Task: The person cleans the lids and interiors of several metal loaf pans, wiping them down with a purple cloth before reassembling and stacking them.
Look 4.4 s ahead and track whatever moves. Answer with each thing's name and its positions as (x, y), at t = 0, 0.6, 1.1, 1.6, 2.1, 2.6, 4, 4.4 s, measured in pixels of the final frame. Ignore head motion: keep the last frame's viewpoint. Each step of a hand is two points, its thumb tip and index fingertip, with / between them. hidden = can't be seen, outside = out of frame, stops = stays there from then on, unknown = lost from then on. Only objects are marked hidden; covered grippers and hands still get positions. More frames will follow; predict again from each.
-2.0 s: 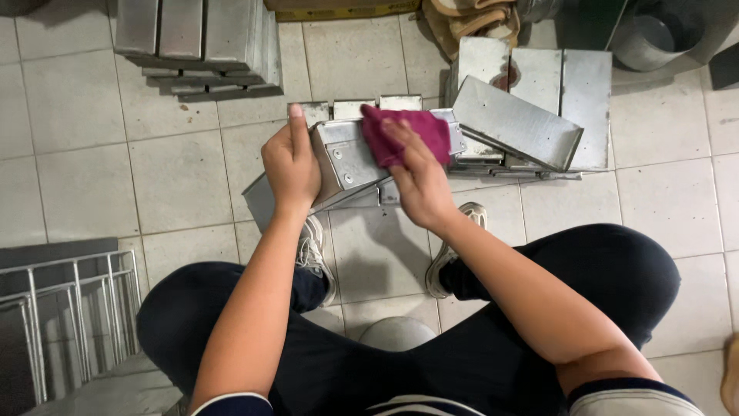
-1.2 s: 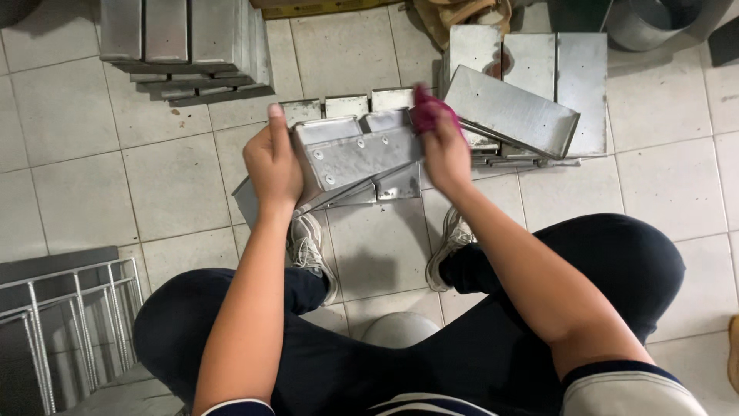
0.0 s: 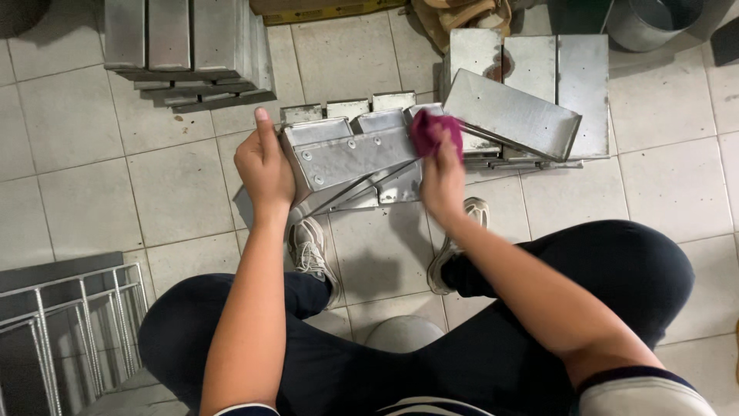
purple cloth: (435, 133) (417, 141) (429, 130) (412, 126) (434, 114) (428, 85) (368, 197) (353, 228)
three-compartment metal loaf pan: (356, 159) (363, 157) (362, 158) (356, 154) (353, 156) (343, 147) (331, 138) (331, 138)
left hand: (261, 123)/(279, 169) (267, 122)/(290, 165) (269, 123)/(293, 163) (266, 122)/(294, 163) (290, 127)/(288, 160) (257, 129)/(273, 149) (285, 126)/(273, 130) (289, 129)/(277, 133)
right hand: (425, 160)/(425, 136) (403, 178)/(391, 148) (415, 159)/(412, 139) (400, 159)/(391, 134) (428, 142)/(430, 120) (430, 126)/(423, 103) (369, 215)/(368, 186) (346, 260)/(340, 232)

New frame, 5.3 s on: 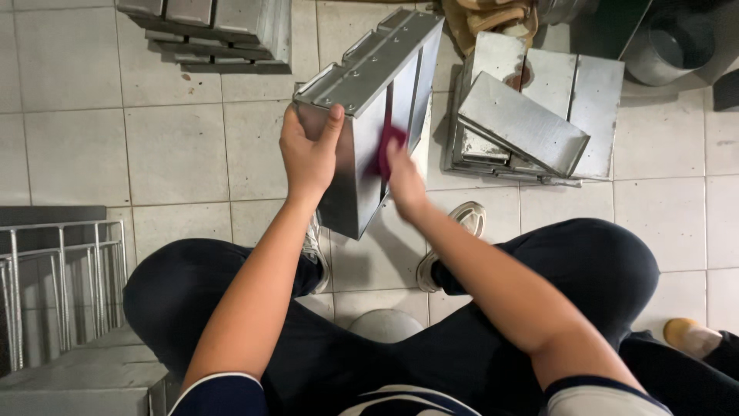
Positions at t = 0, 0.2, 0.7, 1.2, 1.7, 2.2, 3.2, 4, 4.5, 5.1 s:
purple cloth: (390, 149) (386, 185) (428, 108) (410, 108) (397, 164) (405, 180) (367, 172) (360, 212) (416, 156) (403, 131)
left hand: (346, 108)/(323, 109) (360, 110)/(333, 108) (361, 110)/(339, 112) (354, 104)/(332, 109) (345, 99)/(325, 106) (336, 98)/(319, 103) (326, 97)/(319, 104) (335, 100)/(325, 102) (301, 103)/(305, 116) (306, 111)/(307, 132)
right hand: (396, 148)/(392, 148) (390, 160)/(382, 170) (417, 137)/(406, 121) (403, 141)/(397, 123) (389, 188)/(386, 185) (408, 167)/(404, 176) (359, 216)/(348, 189) (348, 250)/(328, 236) (429, 162)/(428, 155) (397, 146)/(392, 151)

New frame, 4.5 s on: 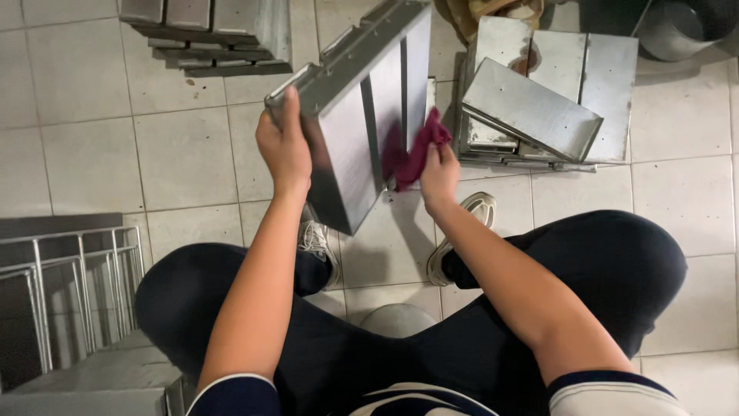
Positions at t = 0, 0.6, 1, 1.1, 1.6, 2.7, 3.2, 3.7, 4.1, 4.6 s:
purple cloth: (418, 150) (403, 125) (416, 81) (412, 92) (418, 71) (392, 168) (390, 164) (440, 47) (443, 55) (440, 70)
left hand: (295, 103)/(302, 116) (301, 111)/(305, 131) (294, 111)/(299, 141) (292, 111)/(298, 140) (300, 119)/(301, 145) (300, 103)/(306, 129) (296, 99)/(304, 129) (300, 106)/(302, 133) (290, 111)/(296, 137) (283, 110)/(291, 136)
right hand: (432, 155)/(431, 148) (398, 140)/(393, 146) (408, 104)/(403, 93) (402, 116)/(408, 94) (409, 99)/(395, 67) (381, 180)/(385, 166) (389, 176)/(391, 168) (428, 82)/(433, 73) (429, 79)/(438, 63) (431, 81)/(441, 75)

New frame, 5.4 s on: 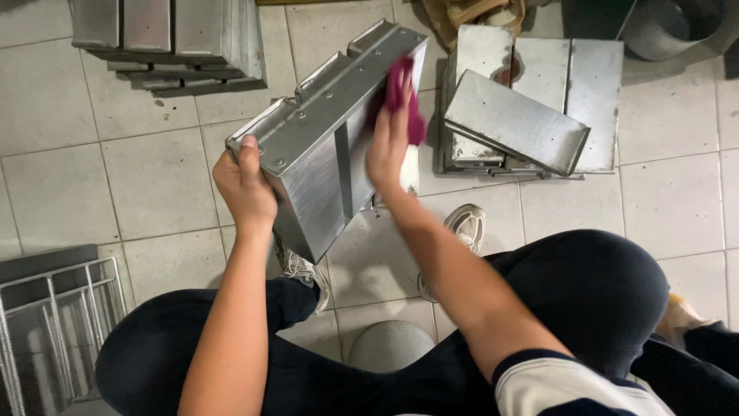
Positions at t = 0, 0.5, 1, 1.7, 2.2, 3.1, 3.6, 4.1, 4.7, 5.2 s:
purple cloth: (403, 98) (410, 69) (413, 82) (343, 144) (398, 148) (548, 85) (560, 84) (600, 85) (611, 81) (615, 73)
three-compartment metal loaf pan: (329, 136) (331, 137) (339, 149) (338, 160) (343, 182) (326, 172) (318, 171) (349, 151) (344, 151) (337, 149)
left hand: (251, 150)/(262, 175) (256, 151)/(262, 177) (268, 155)/(275, 179) (260, 155)/(276, 180) (291, 162)/(288, 186) (400, 218)/(368, 225) (423, 150)/(377, 121) (433, 149)/(433, 120) (417, 114)/(411, 87) (409, 101)/(408, 77)
right hand: (388, 117)/(406, 91) (398, 99)/(411, 76) (401, 93)/(412, 71) (347, 178)/(340, 144) (402, 173)/(408, 145) (618, 57)/(588, 41) (645, 49)/(613, 34) (692, 47)/(666, 29) (697, 42)/(671, 33) (695, 45)/(656, 21)

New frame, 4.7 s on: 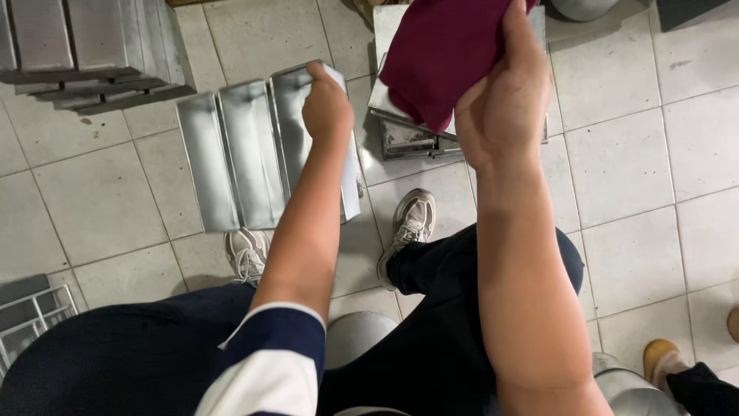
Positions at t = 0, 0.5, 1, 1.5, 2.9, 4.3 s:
purple cloth: (445, 58) (453, 48) (457, 39) (542, 38) (265, 78) (344, 9)
flat metal loaf pan lid: (427, 113) (427, 113) (427, 113) (427, 113) (248, 147) (227, 117)
left hand: (329, 104)/(318, 77) (327, 91)/(322, 66) (334, 80)/(331, 58) (394, 105)/(370, 92) (158, 171)/(196, 123) (201, 175)/(214, 127)
right hand: (511, 9)/(485, 2) (510, 12)/outside (513, 11)/outside (627, 15)/outside (256, 143)/(194, 86) (339, 49)/outside

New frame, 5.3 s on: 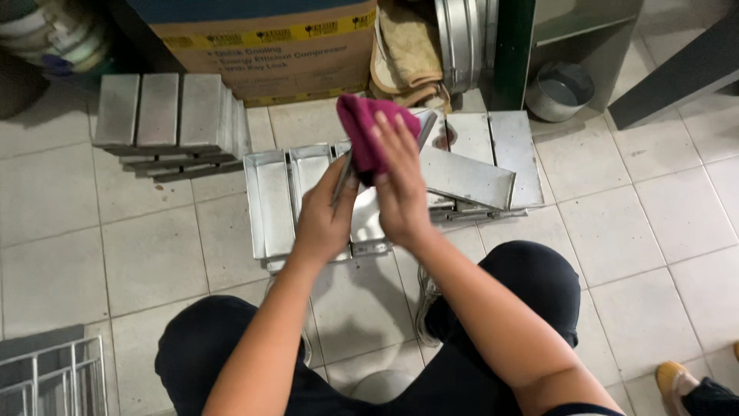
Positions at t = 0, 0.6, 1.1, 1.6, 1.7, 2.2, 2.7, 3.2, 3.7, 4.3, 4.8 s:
purple cloth: (374, 135) (376, 153) (375, 171) (361, 143) (362, 150) (331, 178) (337, 170) (340, 163) (326, 234) (306, 194) (312, 199)
flat metal loaf pan lid: (381, 159) (343, 207) (332, 228) (347, 241) (342, 242) (327, 217) (343, 232) (336, 222) (242, 178) (308, 199) (314, 201)
left hand: (358, 180)/(363, 154) (332, 169)/(287, 139) (363, 191)/(329, 135) (369, 216)/(370, 171) (359, 217)/(363, 177) (285, 166)/(333, 152) (317, 175)/(354, 155) (313, 180)/(329, 152) (214, 170)/(235, 127) (263, 169)/(313, 152) (276, 174)/(326, 157)
right hand: (390, 164)/(380, 129) (384, 168)/(372, 170) (408, 139)/(384, 143) (382, 163)/(366, 152) (388, 164)/(372, 150) (336, 213)/(323, 187) (343, 192)/(338, 173) (350, 185)/(347, 179) (338, 229)/(333, 228) (321, 242)/(303, 196) (321, 236)/(310, 195)

